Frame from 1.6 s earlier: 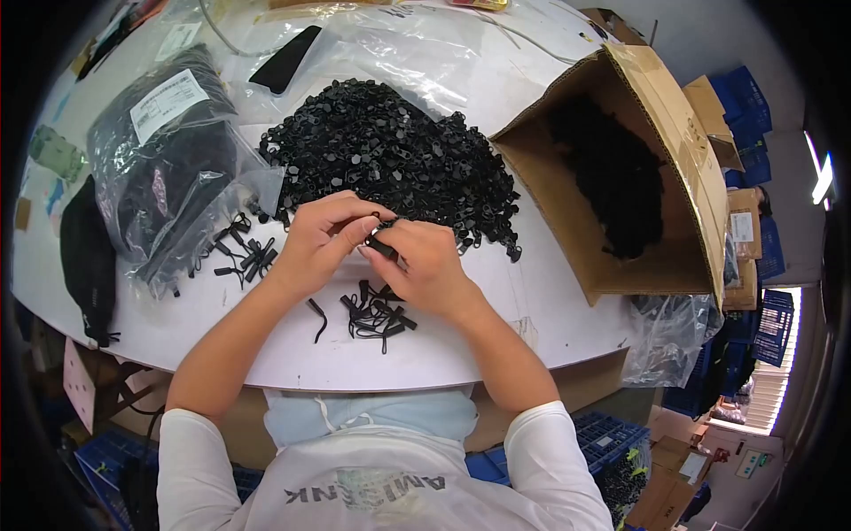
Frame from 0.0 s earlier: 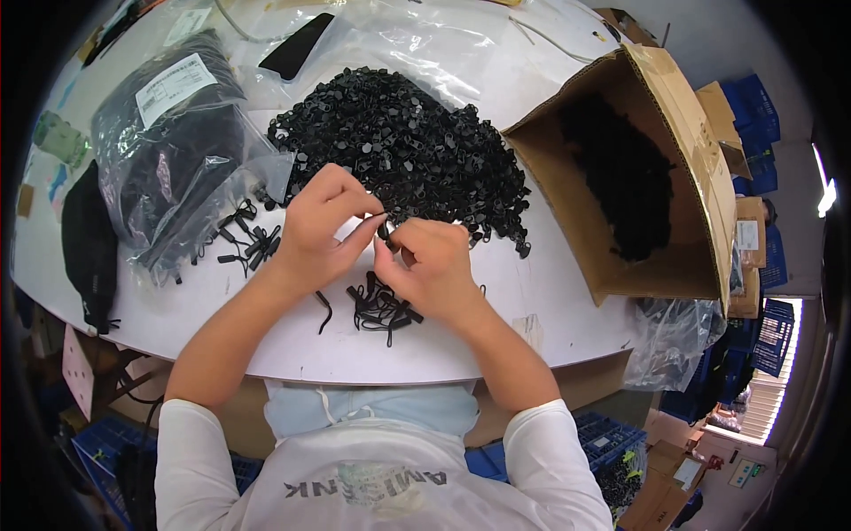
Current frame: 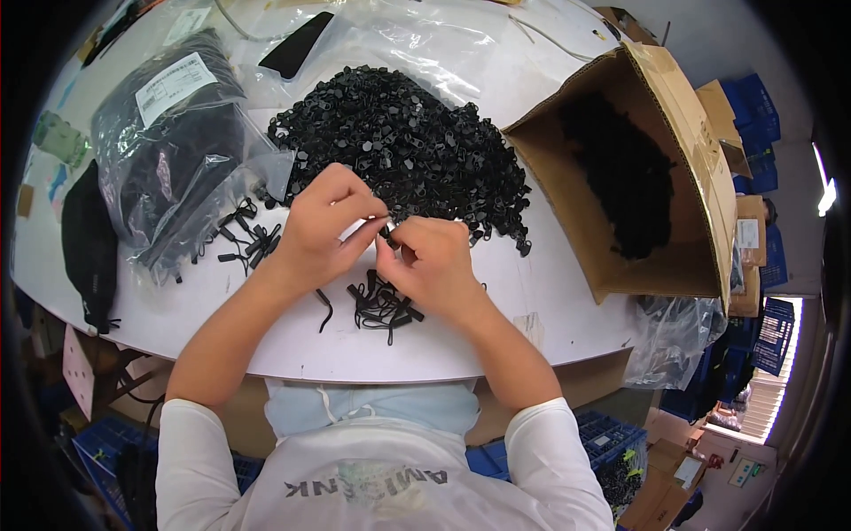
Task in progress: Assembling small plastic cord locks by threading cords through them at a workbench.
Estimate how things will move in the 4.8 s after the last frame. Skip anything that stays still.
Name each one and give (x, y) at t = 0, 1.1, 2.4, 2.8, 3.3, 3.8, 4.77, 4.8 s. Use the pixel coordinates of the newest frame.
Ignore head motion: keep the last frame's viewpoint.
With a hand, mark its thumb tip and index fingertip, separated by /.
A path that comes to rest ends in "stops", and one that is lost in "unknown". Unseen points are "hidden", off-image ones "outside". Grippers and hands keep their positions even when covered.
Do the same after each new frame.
bunch of black pull cords: (382, 305) (382, 305) (418, 240) (408, 240) (406, 248) stops
small black zipper slider: hidden hidden (363, 197) (365, 202) (371, 220) (381, 222) (402, 225) (400, 227)
left hand: (378, 218)/(377, 207) (342, 207)/(331, 189) (358, 196)/(353, 197) (358, 198)/(354, 201) (366, 214)/(359, 219) (381, 233)/(371, 234) (393, 212)/(401, 215) (393, 214)/(400, 215)
right hand: (380, 248)/(399, 253) (394, 332)/(426, 266) (394, 238)/(387, 237) (387, 241)/(375, 239) (385, 233)/(392, 228) (394, 247)/(397, 245) (391, 235)/(403, 236) (390, 237)/(401, 238)

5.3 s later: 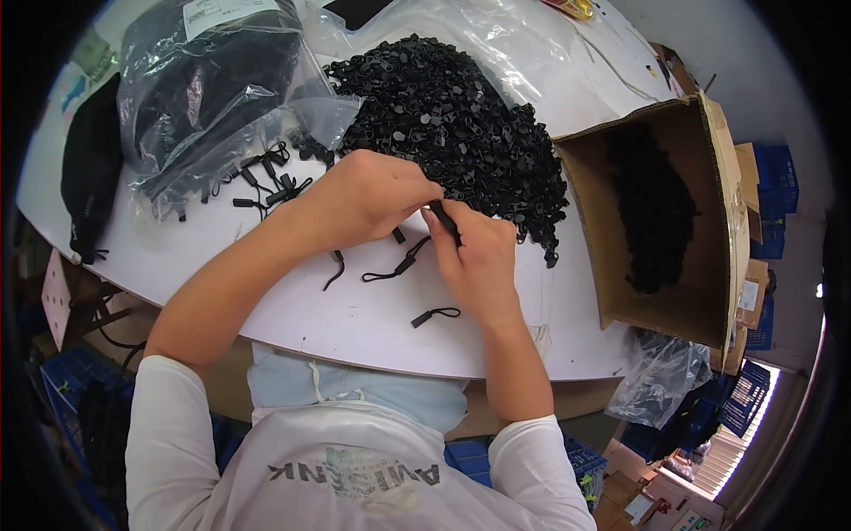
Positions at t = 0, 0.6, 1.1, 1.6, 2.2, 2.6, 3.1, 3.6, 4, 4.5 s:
bunch of black pull cords: (451, 228) (456, 233) (467, 234) (462, 245) (478, 237) (469, 224) (464, 227) (460, 230) (458, 216) hidden
black pull cord with tab: (439, 211) (450, 222) (456, 217) (424, 203) hidden hidden hidden hidden hidden hidden
small black zipper slider: hidden hidden hidden hidden hidden hidden (418, 181) (413, 179) (440, 181) (429, 181)
left hand: (413, 202)/(436, 192) (441, 213)/(442, 202) (436, 198)/(441, 193) (417, 186)/(395, 184) (401, 174)/(387, 161) (394, 191)/(384, 185) (405, 182)/(404, 179) (408, 170)/(404, 169) (431, 179)/(428, 174) (426, 177)/(418, 171)
right hand: (430, 218)/(441, 217) (435, 218)/(445, 223) (434, 212)/(441, 226) (436, 231)/(448, 238) (477, 201)/(454, 209) (440, 212)/(426, 202) (429, 214)/(433, 219) (426, 223)/(434, 228) (436, 198)/(437, 196) (431, 209)/(442, 211)

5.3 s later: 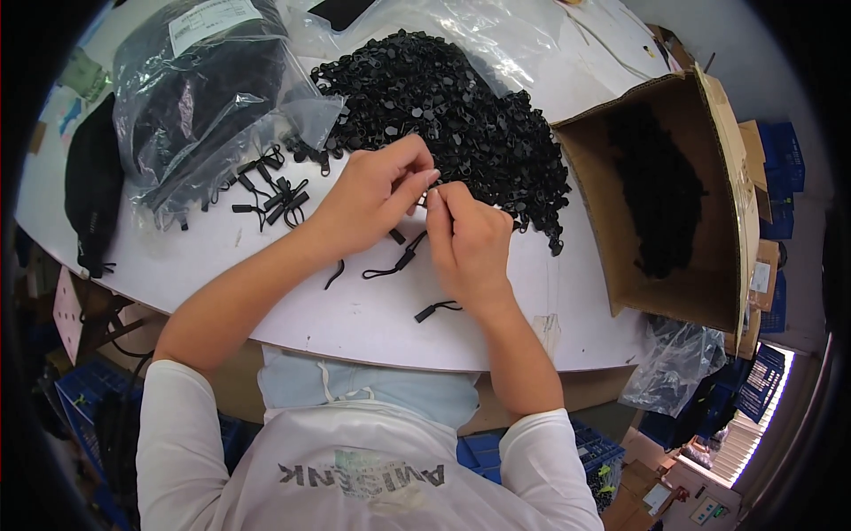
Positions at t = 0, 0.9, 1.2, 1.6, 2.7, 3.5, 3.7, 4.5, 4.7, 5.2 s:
bunch of black pull cords: hidden (458, 215) (452, 220) (450, 220) (445, 220) (451, 226) (451, 233) (449, 234) (455, 230) (445, 225)
small black zipper slider: (436, 183) (426, 173) (430, 184) (429, 184) (423, 184) (427, 195) (428, 209) (430, 204) (438, 202) (430, 200)
black pull cord with tab: hidden (446, 191) (440, 200) (443, 205) (428, 199) (437, 219) (436, 229) (438, 221) (446, 215) (437, 203)
left hand: (430, 173)/(420, 178) (416, 166)/(404, 170) (425, 176)/(410, 180) (432, 192)/(417, 196) (417, 160)/(412, 191) (424, 179)/(410, 187) (425, 187)/(410, 191) (424, 191)/(433, 181) (424, 199)/(434, 188) (416, 206)/(435, 191)
right hand: (428, 202)/(434, 199) (438, 195)/(445, 180) (431, 197)/(437, 195) (428, 203)/(440, 206) (409, 214)/(421, 193) (421, 217)/(436, 213) (419, 228)/(434, 221) (422, 219)/(431, 214) (429, 209)/(439, 203) (426, 209)/(437, 208)

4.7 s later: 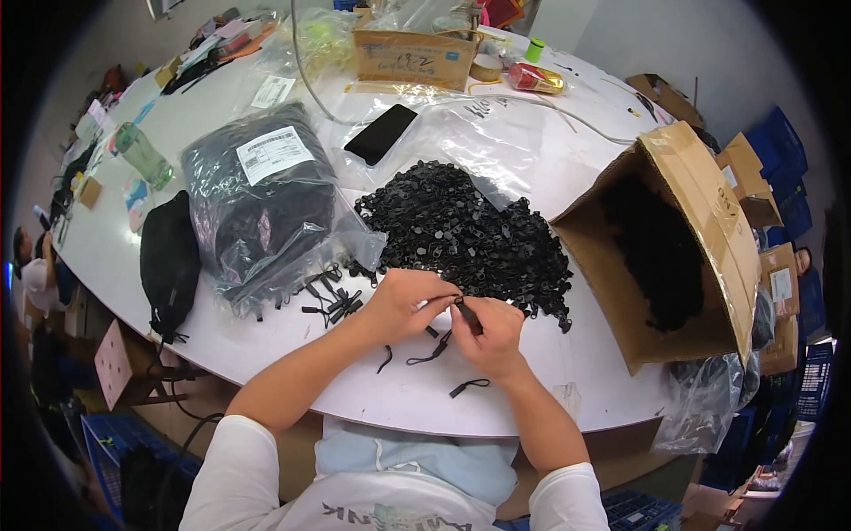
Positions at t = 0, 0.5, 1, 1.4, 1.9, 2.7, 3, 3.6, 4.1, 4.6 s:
bunch of black pull cords: (473, 323) (466, 320) (459, 317) hidden hidden (607, 299) (557, 287) (516, 300) (500, 305) (485, 309)
black pull cord with tab: (465, 312) (459, 303) (456, 313) (447, 306) (442, 300) hidden hidden hidden hidden hidden
left hand: (448, 301)/(455, 292) (443, 307)/(456, 295) (449, 308)/(449, 297) (440, 290)/(438, 284) (435, 283)/(419, 291) (405, 257)/(395, 285) (415, 259)/(409, 286) (400, 280)/(404, 261) (395, 280)/(402, 272) (424, 284)/(418, 274)
right hand: (453, 309)/(459, 303) (452, 309)/(461, 307) (444, 311)/(455, 312) (441, 314)/(449, 315) (439, 311)/(450, 311) (634, 271)/(616, 271) (562, 279)/(542, 274) (514, 298)/(503, 292) (486, 310)/(478, 316) (480, 320)/(480, 310)

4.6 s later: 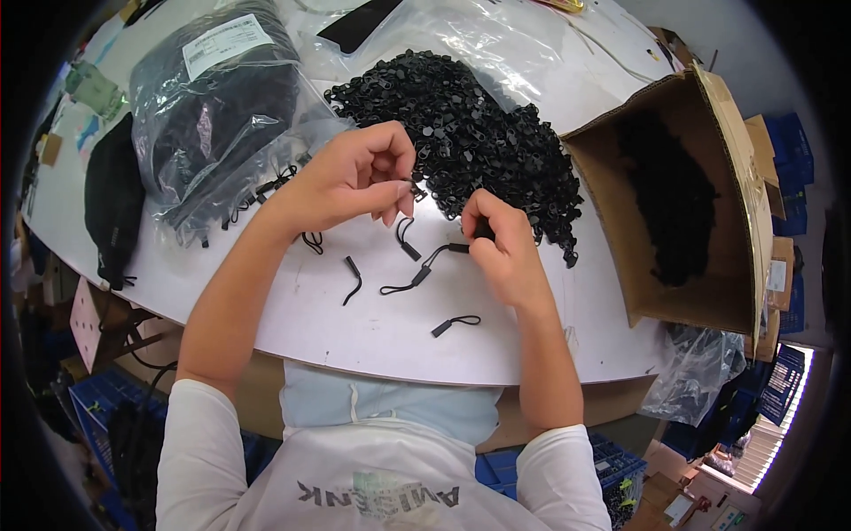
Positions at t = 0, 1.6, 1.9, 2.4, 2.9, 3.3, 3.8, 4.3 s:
bunch of black pull cords: (483, 230) (496, 232) (504, 250) (490, 230) (486, 224) (461, 247) hidden hidden
small black zipper slider: (416, 190) (430, 192) (429, 194) (428, 202) (435, 203) hidden hidden hidden
left hand: (409, 192)/(402, 178) (422, 195)/(412, 187) (422, 196)/(415, 188) (421, 198)/(413, 194) (428, 196)/(419, 202) (440, 224)/(440, 225) (439, 229)/(445, 225) (422, 197)/(423, 191)
right hand: (476, 243)/(476, 231) (457, 223)/(459, 236) (465, 238)/(490, 255) (459, 211)/(458, 201) (458, 213)/(466, 202) (436, 252)/(442, 246) (421, 250)/(431, 248) (413, 236)/(423, 236)

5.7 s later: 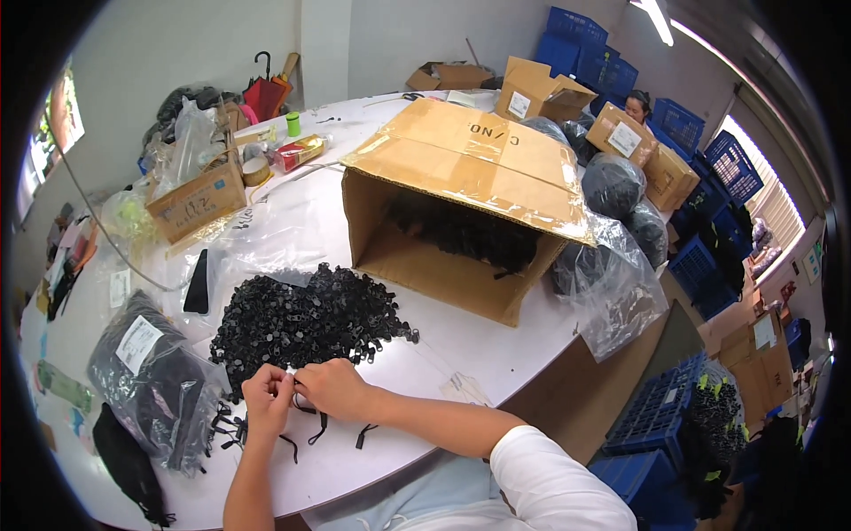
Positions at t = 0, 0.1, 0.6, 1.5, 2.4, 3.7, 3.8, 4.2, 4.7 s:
bunch of black pull cords: hidden hidden hidden (323, 384) hidden hidden hidden hidden (419, 302)
black pull cord with tab: (296, 386) (293, 383) (299, 384) (314, 381) (323, 369) hidden hidden hidden hidden
left hand: (287, 374)/(286, 382) (283, 370)/(283, 381) (288, 373)/(289, 387) (299, 368)/(298, 366) (308, 363)/(305, 360) (295, 365)/(285, 375) (296, 367)/(286, 376) (310, 362)/(305, 362) (277, 371)/(281, 365)
right hand: (294, 383)/(306, 381) (294, 387)/(306, 383) (293, 392)/(304, 383) (309, 389)/(309, 384) (321, 370)/(332, 369) (324, 378)/(337, 375) (328, 383)/(339, 375) (343, 385)/(355, 375) (440, 265)/(431, 271)

